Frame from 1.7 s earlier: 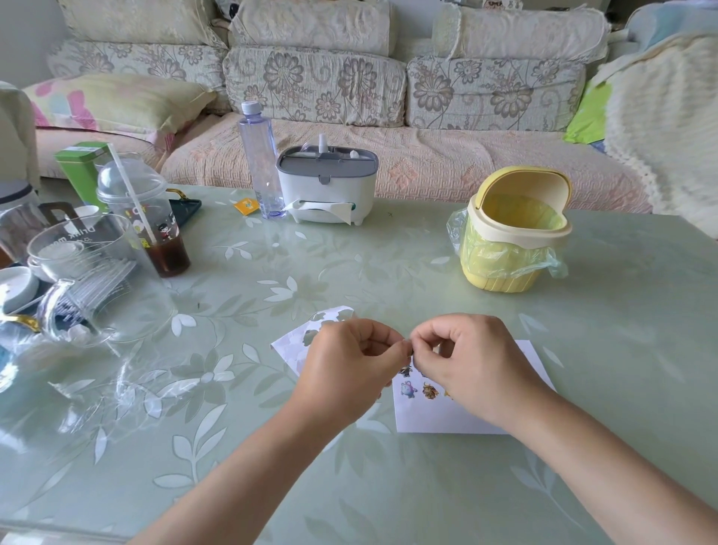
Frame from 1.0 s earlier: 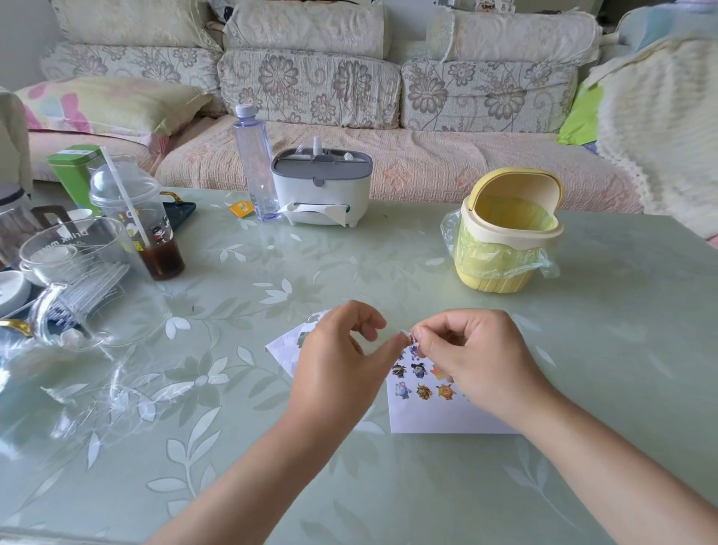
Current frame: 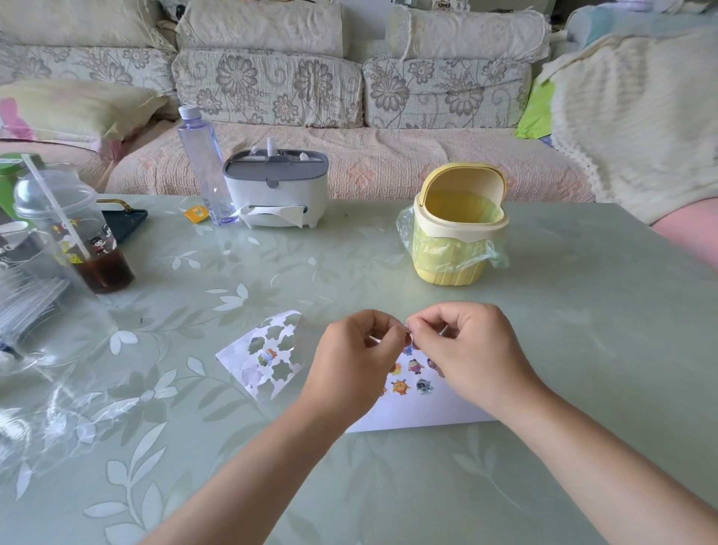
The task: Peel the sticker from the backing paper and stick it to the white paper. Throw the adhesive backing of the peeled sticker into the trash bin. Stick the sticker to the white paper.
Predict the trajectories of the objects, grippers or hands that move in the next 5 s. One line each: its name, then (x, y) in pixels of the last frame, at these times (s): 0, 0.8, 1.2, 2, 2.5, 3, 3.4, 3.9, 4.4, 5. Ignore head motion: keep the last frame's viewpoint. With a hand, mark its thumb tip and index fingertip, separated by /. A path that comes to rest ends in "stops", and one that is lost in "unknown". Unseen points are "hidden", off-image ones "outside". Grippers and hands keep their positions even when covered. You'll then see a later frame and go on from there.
yellow and black cartoon sticker: (407, 330) (398, 286) (395, 286) (422, 322) (448, 382) stops
small sticker backing scrap: (411, 331) (449, 193) hidden hidden hidden hidden hidden hidden hidden hidden
left hand: (400, 327)/(404, 343) (395, 286)/(391, 302) (389, 295)/(388, 310) (415, 323)/(423, 343) (427, 386)/(426, 357) (430, 390)/(425, 357) (422, 393)/(440, 385) (432, 409)/(437, 386) (445, 415)/(439, 390) (451, 415)/(452, 393)
right hand: (414, 325)/(406, 339) (452, 190)/(456, 196) (429, 247)/(422, 239) (430, 318)/(435, 325) (446, 379)/(470, 390) (446, 377)/(456, 387) (453, 380)/(453, 377) (464, 421)/(460, 396) (460, 425)/(456, 395) (468, 417)/(455, 396)

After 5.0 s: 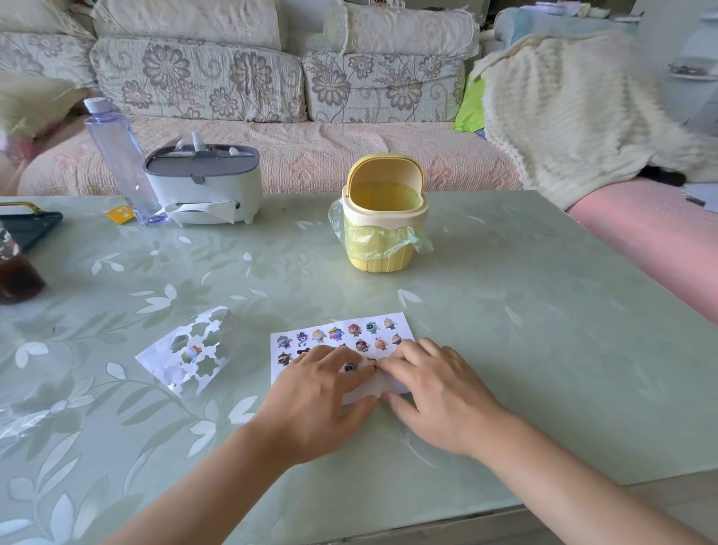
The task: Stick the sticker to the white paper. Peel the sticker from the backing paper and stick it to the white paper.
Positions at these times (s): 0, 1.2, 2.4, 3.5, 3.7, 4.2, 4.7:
white cut-out sticker sheet: (187, 351) (203, 316) (201, 298) (181, 304) (178, 307) (187, 314) (198, 304)
blue cartoon sticker: (191, 353) hidden (219, 302) (212, 308) (215, 309) (224, 314) (233, 302)
left hand: (371, 391)/(376, 371) (195, 337)/(192, 305) (208, 313)/(213, 323) (204, 305)/(212, 325) (206, 310)/(192, 344) (207, 313)/(206, 339) (214, 317)/(225, 320)
right hand: (386, 391)/(380, 373) (252, 341)/(245, 332) (229, 288)/(235, 274) (208, 304)/(210, 316) (221, 306)/(228, 321) (223, 309)/(227, 320) (232, 291)/(238, 307)

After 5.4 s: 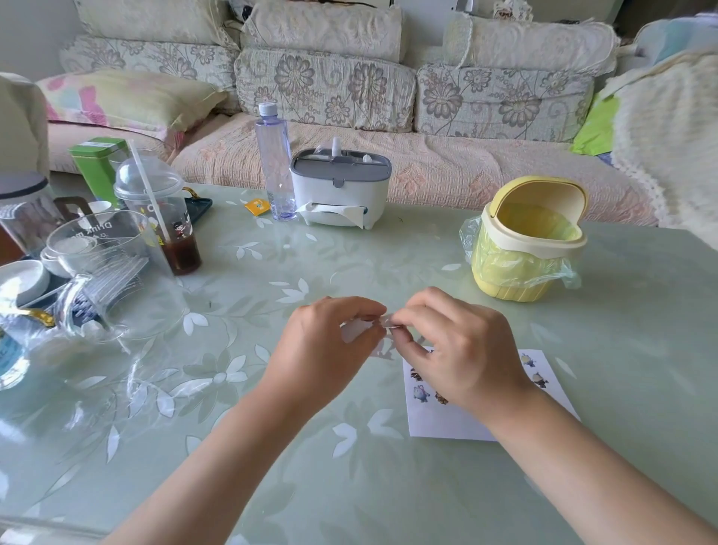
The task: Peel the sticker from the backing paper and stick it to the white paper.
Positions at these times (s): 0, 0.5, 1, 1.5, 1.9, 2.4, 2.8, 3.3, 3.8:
white cut-out sticker sheet: (368, 330) (369, 336) (371, 380) (385, 412) stops
blue cartoon sticker: (387, 321) (383, 330) (405, 308) (414, 308) (421, 310) (434, 319) (443, 324) (438, 317) (442, 308)
left hand: (375, 326)/(385, 315) (372, 331)/(389, 327) (378, 343)/(386, 348) (391, 320)/(398, 311) (412, 308)/(421, 317) (433, 321)/(430, 313) (442, 326)/(437, 321) (417, 308)/(425, 312) (429, 313)/(434, 311)
right hand: (402, 311)/(400, 320) (394, 323)/(391, 329) (408, 305)/(408, 322) (422, 308)/(414, 323) (428, 318)/(421, 324) (451, 321)/(441, 313) (453, 326)/(453, 329) (443, 315)/(437, 330) (445, 312)/(442, 324)

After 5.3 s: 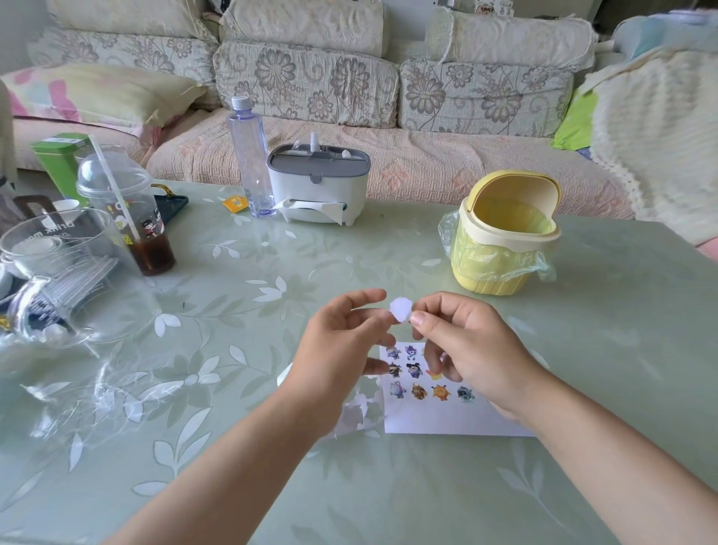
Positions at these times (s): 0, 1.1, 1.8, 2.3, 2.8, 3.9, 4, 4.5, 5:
blue cartoon sticker: (401, 309) (405, 319) (391, 307) (395, 318) (399, 319) (397, 323) stops
left hand: (388, 308)/(388, 294) (403, 322)/(403, 325) (392, 312)/(393, 309) (398, 319)/(395, 327) (409, 321)/(400, 333) (398, 324)/(396, 335) (400, 321)/(397, 334) (393, 326)/(393, 339) (394, 325)/(394, 339)
right hand: (413, 317)/(411, 329) (406, 324)/(408, 324) (405, 310)/(406, 319) (406, 318)/(409, 327) (407, 314)/(403, 331) (408, 326)/(407, 338) (411, 324)/(407, 336) (401, 327)/(399, 347) (403, 322)/(396, 342)

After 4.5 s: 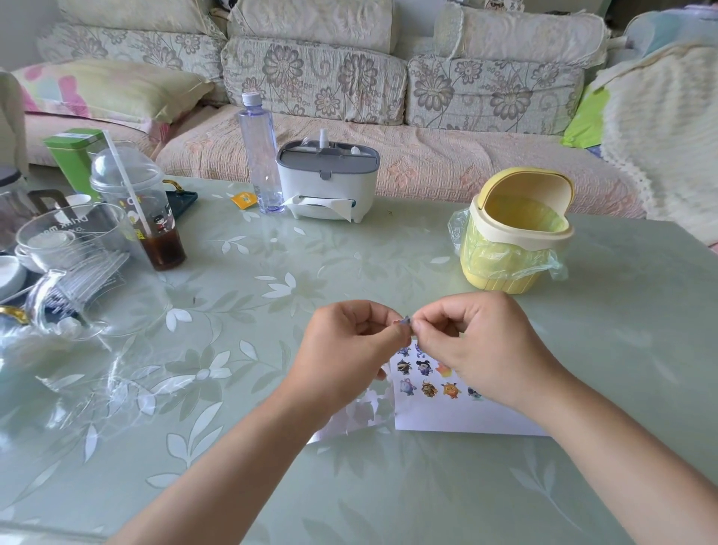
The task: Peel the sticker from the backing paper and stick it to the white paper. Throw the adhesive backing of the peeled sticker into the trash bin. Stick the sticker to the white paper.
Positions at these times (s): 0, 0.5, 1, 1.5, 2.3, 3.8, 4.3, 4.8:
blue cartoon sticker: (406, 321) (405, 320) (407, 311) (411, 316) (440, 281) (510, 333) (529, 398) (522, 396)
small sticker backing scrap: hidden hidden hidden (416, 317) (529, 198) hidden hidden hidden
left hand: (406, 323)/(406, 336) (407, 323)/(407, 336) (403, 318)/(403, 323) (405, 317)/(407, 329) (434, 277)/(432, 290) (505, 342)/(507, 361) (502, 397)/(500, 367) (497, 400)/(509, 374)
right hand: (414, 324)/(413, 344) (416, 319)/(410, 339) (416, 314)/(411, 331) (418, 317)/(416, 333) (531, 202)/(530, 204) (510, 328)/(515, 351) (528, 389)/(545, 407) (517, 385)/(548, 395)

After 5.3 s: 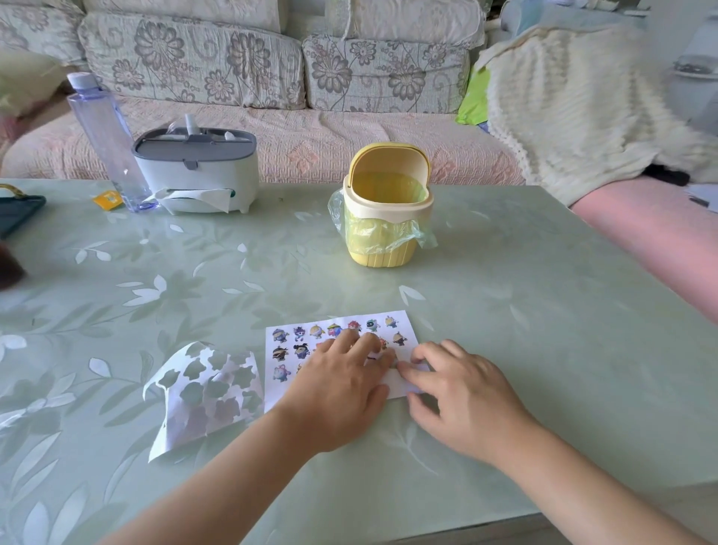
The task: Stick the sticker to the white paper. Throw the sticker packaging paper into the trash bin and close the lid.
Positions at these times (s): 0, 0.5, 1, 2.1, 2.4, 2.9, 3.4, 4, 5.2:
white cut-out sticker sheet: (203, 394) (203, 394) (203, 394) (203, 394) (203, 394) (203, 394) (203, 394) (203, 394) (219, 336)
left hand: (387, 381)/(387, 358) (400, 394)/(396, 368) (405, 394)/(388, 363) (327, 366)/(324, 314) (325, 370)/(326, 314) (336, 370)/(334, 337) (330, 383)/(327, 329) (264, 341)/(275, 303) (227, 325)/(238, 318)
right hand: (415, 390)/(405, 378) (405, 390)/(394, 354) (407, 402)/(399, 363) (365, 344)/(377, 304) (337, 371)/(328, 319) (377, 348)/(380, 303) (365, 377)/(356, 323) (323, 353)/(316, 301) (262, 318)/(241, 297)

